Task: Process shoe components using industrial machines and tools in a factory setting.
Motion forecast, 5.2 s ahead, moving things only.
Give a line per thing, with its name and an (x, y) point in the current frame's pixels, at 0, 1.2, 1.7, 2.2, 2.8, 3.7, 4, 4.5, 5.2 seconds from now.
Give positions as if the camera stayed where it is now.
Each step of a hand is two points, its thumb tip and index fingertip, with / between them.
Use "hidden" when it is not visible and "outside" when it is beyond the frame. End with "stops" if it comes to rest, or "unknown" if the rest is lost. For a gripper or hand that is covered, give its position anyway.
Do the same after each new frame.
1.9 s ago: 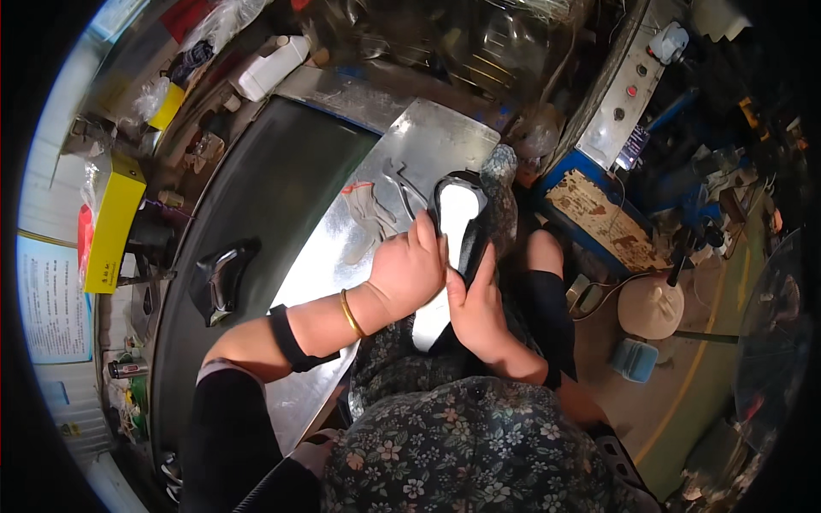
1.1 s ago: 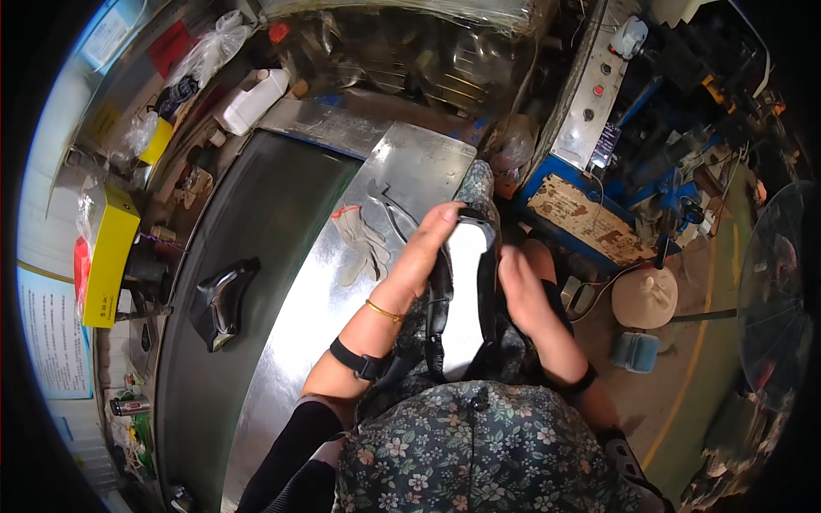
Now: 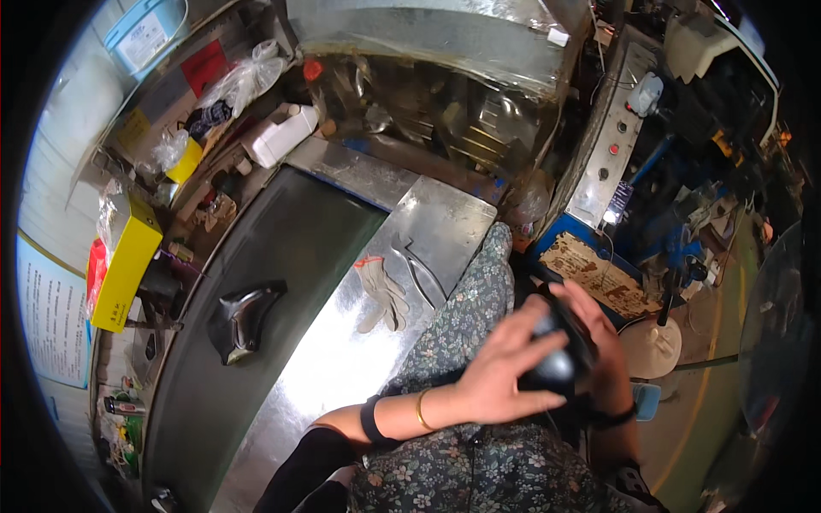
black leather shoe on a last with white insole: (554, 349) (454, 148) stops
black leather shoe on a last with white insole: (244, 321) (244, 308) (235, 314) (339, 325) (495, 355) (499, 346) (498, 353) (488, 346) (487, 349)
left hand: (545, 394)/(553, 330) (272, 267)/(244, 302) (258, 299)/(238, 321) (343, 372)/(333, 342) (491, 319)/(475, 260) (503, 308)/(484, 271) (487, 307)/(490, 277) (479, 314)/(461, 293) (501, 283)/(506, 270)
right hand: (585, 339)/(562, 300) (475, 383)/(468, 370) (493, 378)/(490, 370) (455, 304)/(460, 264) (498, 285)/(500, 268) (512, 318)/(517, 305) (500, 346)/(512, 313) (491, 336)/(517, 303) (538, 291)/(523, 273)

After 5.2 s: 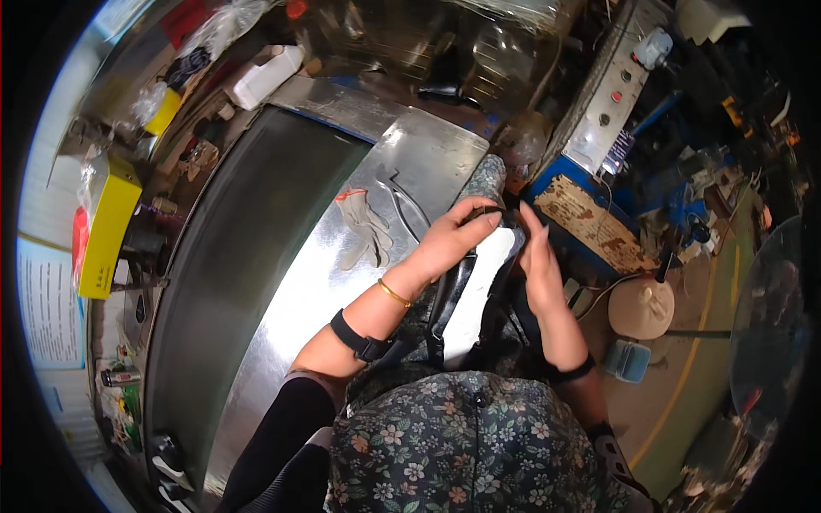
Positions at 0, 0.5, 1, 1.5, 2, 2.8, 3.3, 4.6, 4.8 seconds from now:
black leather shoe on a last with white insole: (475, 287) (478, 289) (523, 284) (507, 323) (403, 92) (394, 75) stops
left hand: (492, 215)/(497, 203) (496, 228)/(501, 208) (541, 295)/(542, 235) (365, 214)/(355, 197) (350, 223)/(336, 207) (352, 230)/(343, 204) (388, 200)/(375, 182) (389, 203)/(380, 189) (389, 202)/(380, 189)
right hand: (532, 227)/(516, 208) (514, 212)/(493, 206) (544, 244)/(533, 214) (604, 293)/(585, 286) (407, 105)/(408, 94) (645, 257)/(657, 260) (648, 253)/(645, 260) (656, 257)/(661, 259) (655, 255)/(660, 258)

